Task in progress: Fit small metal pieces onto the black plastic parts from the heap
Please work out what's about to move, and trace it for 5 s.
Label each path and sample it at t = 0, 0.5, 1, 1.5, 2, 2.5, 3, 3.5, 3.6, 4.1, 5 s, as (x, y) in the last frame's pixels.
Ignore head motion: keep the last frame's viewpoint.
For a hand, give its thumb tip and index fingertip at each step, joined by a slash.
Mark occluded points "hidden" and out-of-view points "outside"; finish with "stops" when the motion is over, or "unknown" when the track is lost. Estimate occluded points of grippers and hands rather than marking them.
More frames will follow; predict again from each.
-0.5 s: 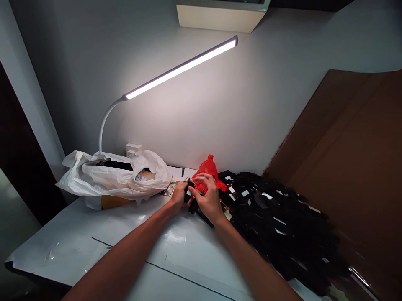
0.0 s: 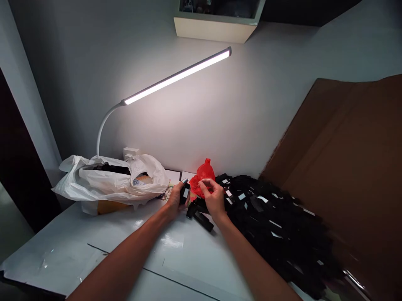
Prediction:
black plastic part: (185, 193) (185, 200) (200, 206) (186, 195) (177, 189) (180, 188) (184, 183) (185, 182) (185, 182) (185, 187) (188, 186)
left hand: (187, 179)/(189, 191) (191, 186)/(192, 193) (207, 217)/(208, 213) (189, 188)/(196, 190) (177, 179)/(185, 184) (179, 178)/(188, 185) (187, 177)/(185, 184) (189, 177)/(183, 184) (188, 177)/(183, 184) (184, 178)/(182, 188) (192, 181)/(188, 183)
right hand: (199, 182)/(199, 183) (191, 187)/(190, 190) (172, 197)/(171, 197) unknown

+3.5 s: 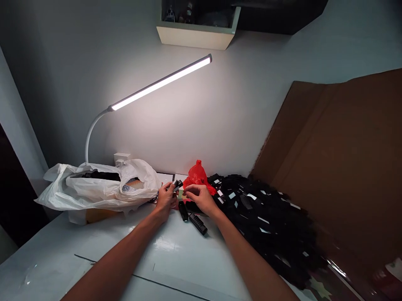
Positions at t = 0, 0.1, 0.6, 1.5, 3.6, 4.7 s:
left hand: (179, 181)/(175, 188) (179, 181)/(175, 188) (175, 182)/(174, 193) (183, 185)/(180, 187) (181, 189)/(175, 185) (181, 191)/(177, 192)
right hand: (184, 192)/(183, 193) (185, 190)/(185, 191) (200, 179)/(200, 180) (211, 190)/(208, 188) (180, 184)/(181, 181) (178, 183)/(181, 188)

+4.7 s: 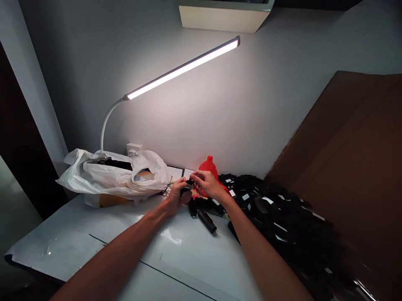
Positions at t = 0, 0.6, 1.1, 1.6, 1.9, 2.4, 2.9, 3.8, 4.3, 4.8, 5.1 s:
black plastic part: (187, 185) (189, 184) (190, 184) (190, 181) (189, 183) (186, 181) (189, 185) (184, 179) (175, 181) stops
left hand: (191, 185)/(186, 185) (193, 178)/(186, 185) (196, 181)/(192, 183) (196, 179)/(190, 183) (194, 180)/(186, 184) (193, 177)/(188, 180) (195, 180)/(188, 185) (193, 183)/(186, 179) (174, 176)/(177, 181) stops
right hand: (188, 176)/(190, 182) (191, 174)/(194, 180) (192, 173)/(193, 181) (192, 171)/(192, 183) (187, 175)/(198, 186) unknown

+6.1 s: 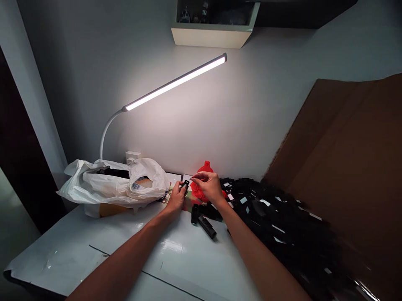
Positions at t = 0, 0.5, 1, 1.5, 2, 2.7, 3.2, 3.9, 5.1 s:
black plastic part: (184, 186) (186, 189) (186, 189) (188, 190) (187, 190) (188, 190) stops
left hand: (189, 184)/(186, 187) (187, 191)/(187, 188) (189, 189)/(189, 189) (190, 193)/(191, 190) (192, 186)/(188, 188) (194, 188)/(192, 191) (195, 186)/(191, 193) (193, 185)/(192, 191) (196, 186)/(186, 198)
right hand: (191, 178)/(191, 179) (191, 181)/(190, 182) (191, 184)/(190, 181) (193, 188)/(188, 186) (191, 191)/(185, 184) (193, 189)/(188, 186) (194, 188)/(188, 186) (191, 189)/(187, 185) (194, 178)/(201, 192)

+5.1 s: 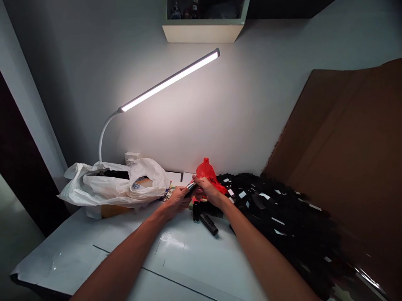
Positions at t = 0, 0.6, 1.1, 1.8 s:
right hand: (192, 176)/(200, 189) (193, 180)/(204, 189) (191, 184)/(209, 190) (191, 188)/(191, 184)

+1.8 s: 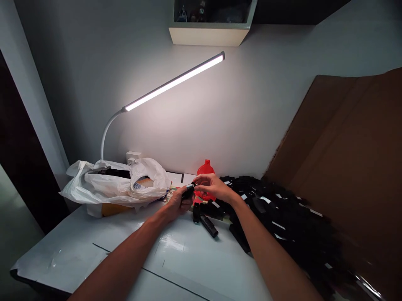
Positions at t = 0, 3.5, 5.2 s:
left hand: (191, 184)/(190, 195) (195, 192)/(194, 200) (194, 191)/(195, 191)
right hand: (193, 188)/(193, 185) (143, 183)/(141, 185) (202, 261)/(195, 240)

